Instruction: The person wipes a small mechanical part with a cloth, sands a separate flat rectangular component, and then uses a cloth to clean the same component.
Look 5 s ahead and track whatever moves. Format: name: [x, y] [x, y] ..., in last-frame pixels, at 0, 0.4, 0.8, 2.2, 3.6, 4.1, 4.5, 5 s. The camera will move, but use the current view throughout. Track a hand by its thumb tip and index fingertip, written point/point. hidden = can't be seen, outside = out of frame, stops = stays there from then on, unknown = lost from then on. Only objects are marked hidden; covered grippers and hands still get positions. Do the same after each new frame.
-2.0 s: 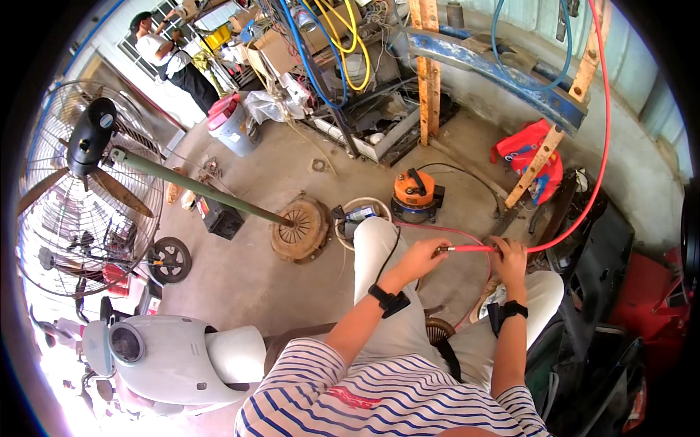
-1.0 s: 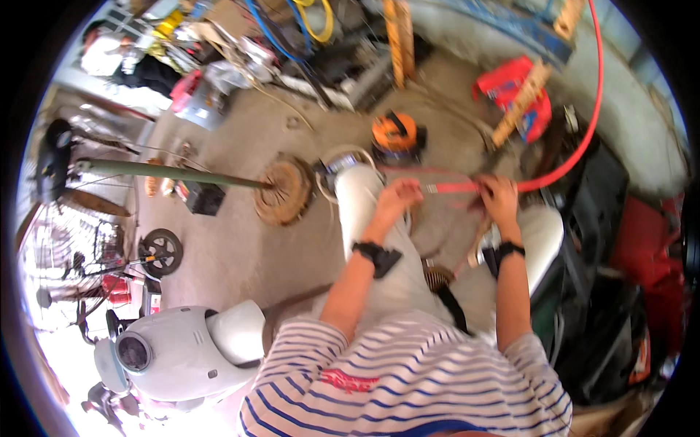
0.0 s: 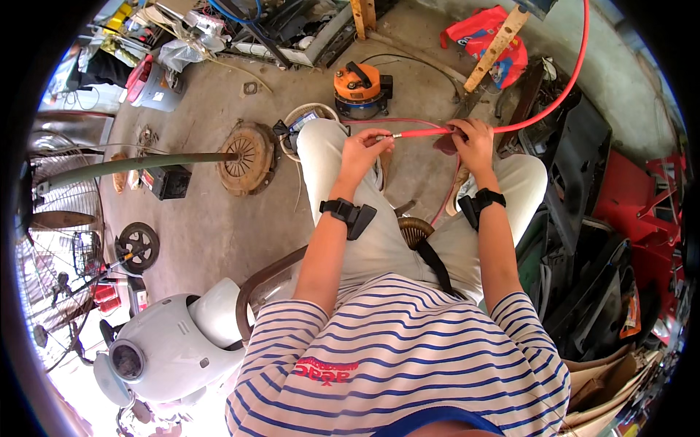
red air hose with metal fitting: [547, 111] [549, 115] [546, 112] [552, 53] [551, 49] [548, 51] stops
dark reddish-brown cloth: [446, 143] [450, 140] [451, 147] hidden [420, 189] [421, 189] [421, 187] [423, 176]
left hand: [391, 142]/[390, 135] [383, 136]/[379, 125] [389, 147]/[389, 139] [422, 164]/[426, 170] [425, 160]/[428, 158] [422, 161]/[420, 173] [425, 174]/[417, 176] [420, 168]/[416, 172]
right hand: [457, 133]/[453, 124] [462, 132]/[458, 123] [462, 135]/[458, 126] [489, 132]/[489, 111] [424, 167]/[421, 165] [428, 159]/[427, 162] stops

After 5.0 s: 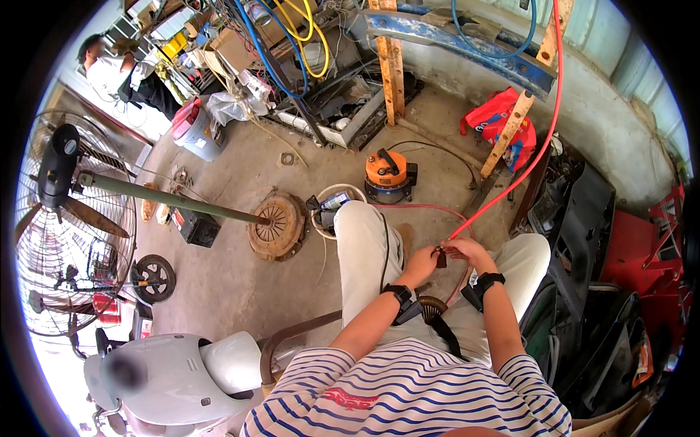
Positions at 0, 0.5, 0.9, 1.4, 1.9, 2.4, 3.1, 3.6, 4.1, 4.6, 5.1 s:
red air hose with metal fitting: [550, 133] [552, 129] [554, 119] [554, 120] [552, 120] [520, 176] [516, 178] [519, 177] [517, 176] [528, 153] [553, 119]
dark reddish-brown cloth: [440, 259] [437, 265] [440, 256] [437, 263] [439, 261] [441, 260] [429, 250] [436, 255] [434, 253] [438, 255] [436, 263]
left hand: [438, 252]/[434, 255] [438, 247]/[435, 249] [441, 247]/[440, 246] [440, 252]/[435, 251] [438, 251]/[437, 254] [440, 243]/[440, 248] [425, 234]/[432, 236] [435, 237]/[439, 234] [429, 234]/[435, 242] [435, 246]/[434, 237] [435, 240]/[441, 251]
right hand: [444, 241]/[443, 246] [446, 242]/[446, 246] [445, 239]/[446, 245] [443, 245]/[442, 250] [450, 234]/[446, 239] [448, 229]/[445, 234] [447, 226]/[444, 233] [447, 227]/[446, 235] [444, 226]/[442, 235] [449, 242]/[450, 245] [437, 252]/[443, 250]

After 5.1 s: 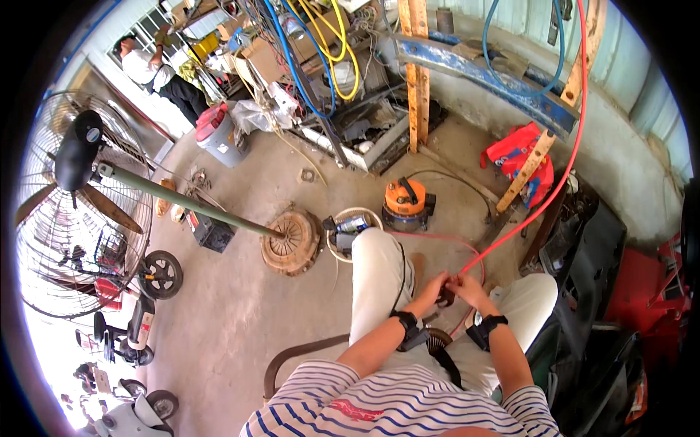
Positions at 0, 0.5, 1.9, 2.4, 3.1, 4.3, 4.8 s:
dark reddish-brown cloth: [445, 295] [444, 313] [482, 270] [461, 289] [464, 282] stops
left hand: [447, 273]/[452, 284] [452, 279]/[453, 293] [447, 282]/[448, 277] [451, 286]/[448, 277] [459, 284]/[455, 292] stops
right hand: [448, 285]/[453, 282] [439, 306]/[441, 300] [492, 255]/[487, 259] [467, 261]/[467, 264] [478, 257]/[474, 261] [481, 255]/[475, 264] [475, 258]/[468, 267]

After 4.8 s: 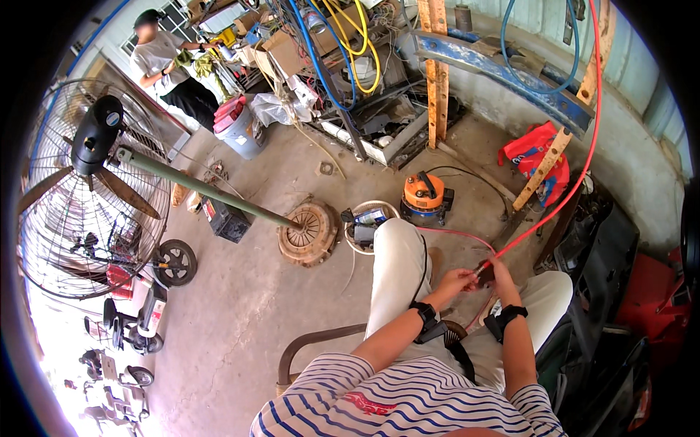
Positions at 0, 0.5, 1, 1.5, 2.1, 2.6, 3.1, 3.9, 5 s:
red air hose with metal fitting: [590, 158] [590, 158] [583, 165] [575, 195] [555, 211] [549, 214] [546, 217] [544, 221] [575, 182]
dark reddish-brown cloth: [485, 276] [469, 286] [479, 289] [469, 282] [471, 285] [475, 280] [465, 284] [451, 273] [463, 293]
left hand: [474, 276]/[475, 275] [474, 275]/[466, 272] [485, 290]/[482, 281] [462, 273]/[462, 271] [469, 275]/[470, 276] [467, 272]/[471, 271] [472, 271]/[471, 274] [451, 260]/[453, 262] [473, 280]/[469, 285]
right hand: [492, 253]/[485, 262] [475, 265]/[472, 271] [483, 267]/[481, 268] [476, 267]/[476, 276] [483, 259]/[476, 273] [494, 253]/[486, 259] [483, 260]/[481, 260] [487, 256]/[484, 256] [481, 268]/[479, 270]

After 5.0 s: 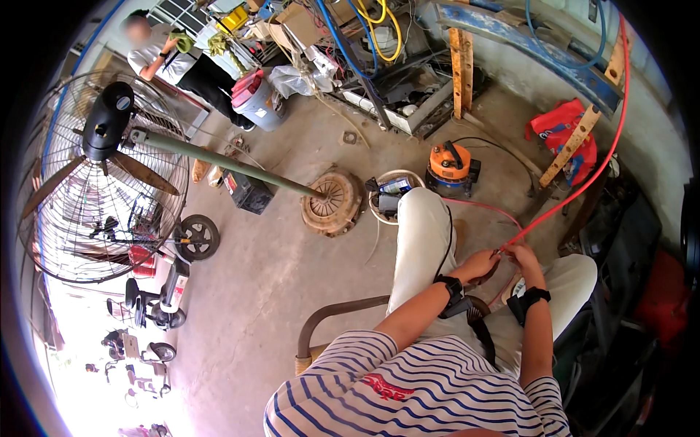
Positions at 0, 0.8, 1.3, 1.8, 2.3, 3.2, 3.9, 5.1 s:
red air hose with metal fitting: [604, 164] [608, 157] [608, 156] [592, 178] [585, 193] [603, 166] [612, 155] [589, 194]
dark reddish-brown cloth: [488, 269] [491, 266] [489, 257] [490, 261] [478, 270] [486, 252] [490, 247] [492, 257]
left hand: [498, 256]/[493, 261] [499, 253]/[495, 255] [488, 241]/[490, 252] [494, 246]/[495, 254] [488, 244]/[489, 252] [497, 248]/[491, 238] [483, 240]/[485, 239] [494, 246]/[493, 249]
right hand: [506, 244]/[505, 247] [506, 240]/[503, 244] [504, 236]/[502, 241] [503, 239]/[500, 243] [519, 232]/[516, 234] [503, 236]/[499, 240] [501, 225]/[497, 231] [508, 241]/[504, 246]

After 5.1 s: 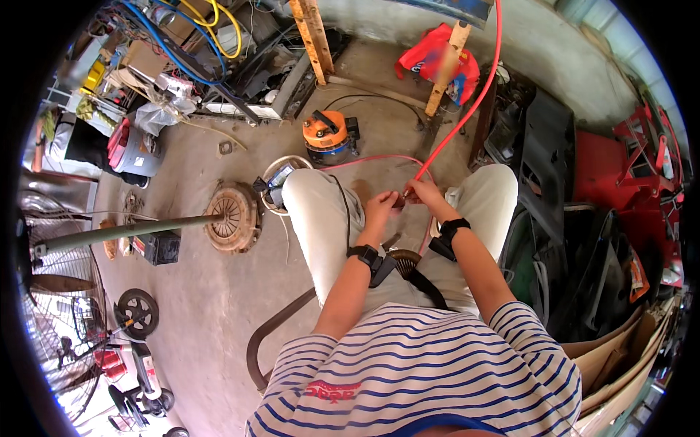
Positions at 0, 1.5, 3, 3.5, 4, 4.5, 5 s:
red air hose with metal fitting: [477, 104] [451, 109] [437, 137] [435, 137] [443, 126] [464, 101] [443, 105]
dark reddish-brown cloth: [398, 203] [414, 213] [416, 179] [404, 198] [411, 184] [458, 112] [434, 101]
left hand: [395, 192]/[396, 195] [412, 206]/[410, 203] [404, 194]/[402, 191] [405, 205]/[401, 199] [405, 206]/[402, 201] [414, 225]/[412, 221] [414, 225]/[416, 224]
right hand: [407, 182]/[406, 187] [405, 214]/[406, 211] [417, 175]/[417, 179] [402, 190]/[404, 189] [426, 172]/[428, 175] [477, 103]/[478, 105] [444, 90]/[446, 90]

